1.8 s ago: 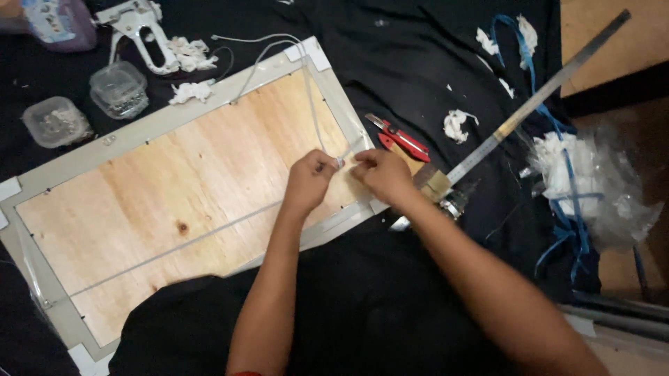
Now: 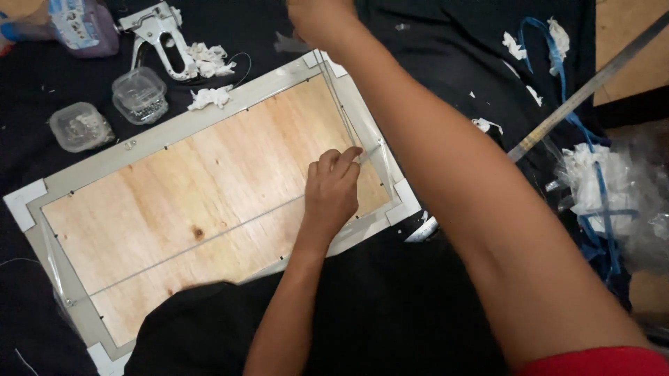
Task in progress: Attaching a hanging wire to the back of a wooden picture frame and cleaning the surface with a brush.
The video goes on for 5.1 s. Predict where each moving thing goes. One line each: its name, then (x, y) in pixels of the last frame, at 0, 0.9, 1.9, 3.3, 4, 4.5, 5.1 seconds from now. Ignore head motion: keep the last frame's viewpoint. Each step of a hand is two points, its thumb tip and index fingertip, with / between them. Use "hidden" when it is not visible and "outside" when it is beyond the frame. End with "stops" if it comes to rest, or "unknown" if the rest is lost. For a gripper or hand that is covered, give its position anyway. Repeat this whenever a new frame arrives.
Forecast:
white hanging cord: (277, 207) (280, 217) (284, 209) (277, 214) (288, 201) (284, 208) (278, 220)
left hand: (342, 172)/(355, 168) (351, 174)/(352, 175) (348, 172)/(353, 176) (349, 167)/(348, 171) (351, 172)/(351, 174) (344, 179)/(358, 173) (355, 174)/(353, 175)
right hand: (320, 16)/(316, 25) (359, 171)/(359, 171) (414, 22)/(404, 43) (361, 168)/(362, 161) (420, 86)/(417, 105) (334, 12)/(335, 33) (372, 154)/(379, 152)

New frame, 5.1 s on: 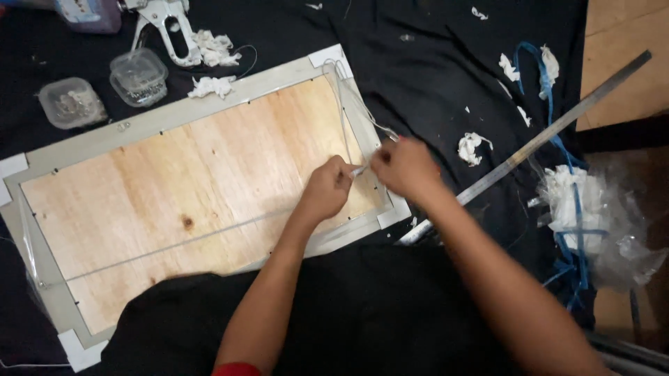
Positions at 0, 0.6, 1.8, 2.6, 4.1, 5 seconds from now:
left hand: (353, 173)/(351, 175) (348, 166)/(349, 170) (353, 176)/(359, 172) (352, 167)/(356, 166) (359, 167)/(366, 155) (354, 167)/(354, 169)

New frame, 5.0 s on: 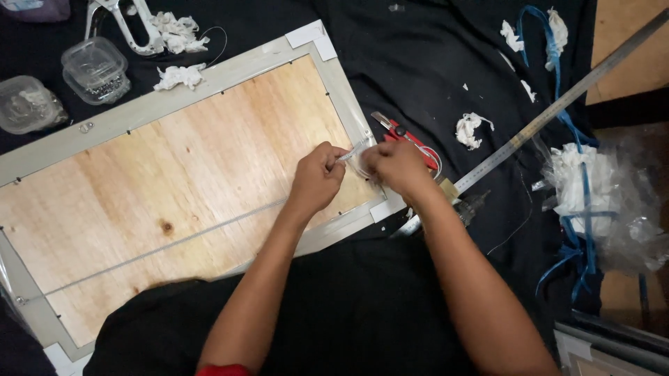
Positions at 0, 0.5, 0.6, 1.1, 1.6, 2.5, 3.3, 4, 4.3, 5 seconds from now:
left hand: (338, 163)/(339, 166) (342, 165)/(346, 160) (342, 165)/(346, 160) (341, 166)/(348, 159) (342, 167)/(349, 159) (342, 164)/(336, 172) (345, 164)/(350, 150) (346, 171)/(352, 165) (348, 171)/(351, 165) (342, 162)/(353, 151)
right hand: (364, 159)/(363, 159) (359, 154)/(357, 157) (359, 154)/(356, 157) (359, 159)/(355, 163) (358, 159)/(356, 161) (360, 165)/(359, 169) (362, 152)/(360, 147) (361, 145)/(352, 139) (359, 146)/(356, 145) (510, 257)/(491, 281)

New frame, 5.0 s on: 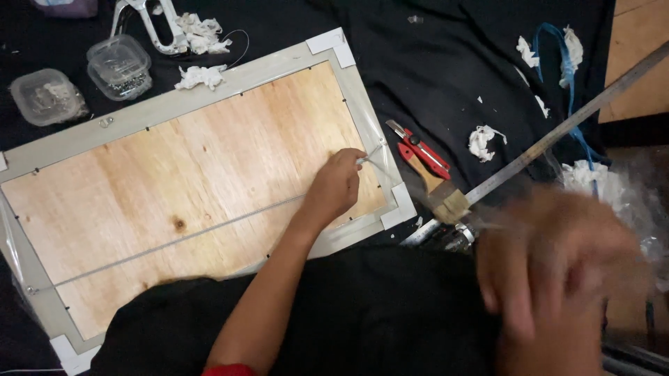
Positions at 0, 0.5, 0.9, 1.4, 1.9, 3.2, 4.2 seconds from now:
left hand: (355, 167)/(366, 157) (356, 168)/(366, 155) (349, 178)/(343, 176) (342, 173)/(339, 171) (343, 173)/(341, 169) stops
right hand: (538, 269)/(516, 291) (384, 153)/(381, 165) (354, 163)/(355, 171) (371, 171)/(364, 164) (356, 173)/(348, 160) (359, 156)/(362, 170) (358, 160)/(349, 146)

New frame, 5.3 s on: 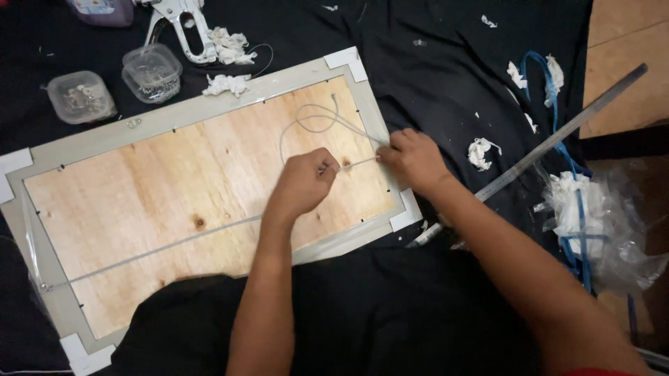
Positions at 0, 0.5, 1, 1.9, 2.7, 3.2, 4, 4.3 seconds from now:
wooden picture frame: (211, 204) (211, 204) (211, 204) (211, 204) (211, 204) (232, 195) (221, 197) (218, 204)
white hanging cord: (293, 193) (255, 146) (257, 140) (256, 137) (263, 166) (244, 156) stops
left hand: (334, 168)/(339, 170) (253, 154)/(256, 148) (266, 157)/(242, 131) (334, 135)/(330, 121) (274, 174)/(266, 177) (90, 291)/(46, 283) (85, 326)/(78, 345) (56, 342)/(66, 341)
right hand: (380, 157)/(379, 155) (387, 240)/(384, 209) (394, 187)/(396, 179) (397, 170)/(394, 170) (402, 175)/(398, 165) (397, 175)/(401, 163) (396, 188)/(413, 195) (401, 172)/(420, 182)

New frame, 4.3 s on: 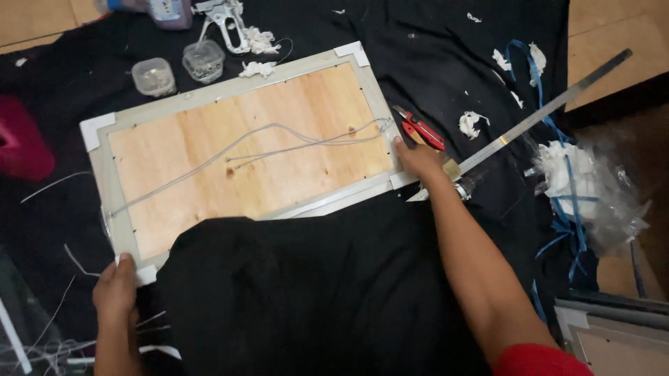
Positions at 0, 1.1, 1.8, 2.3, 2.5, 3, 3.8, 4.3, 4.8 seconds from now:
wooden picture frame: (247, 160) (253, 158) (245, 158) (254, 163) (256, 160) (260, 162) (259, 160) (260, 157) (264, 154)
wooden brush with red tip: (445, 163) (172, 199) (264, 139) (311, 91) (307, 73) (245, 103) (392, 153) (390, 150) (453, 141)
left hand: (123, 255)/(127, 263) (171, 279)/(118, 264) (169, 280)/(115, 265) (173, 279)/(126, 263) (175, 279)/(127, 263) (172, 280)/(127, 264) (156, 267)/(130, 260) (152, 269)/(125, 271) (144, 270)/(140, 281)
right hand: (396, 137)/(417, 152) (175, 186)/(195, 176) (271, 136)/(274, 129) (311, 96)/(313, 88) (304, 63)/(313, 75) (249, 101)/(253, 103) (398, 156)/(403, 152) (390, 154)/(390, 145) (403, 156)/(414, 156)

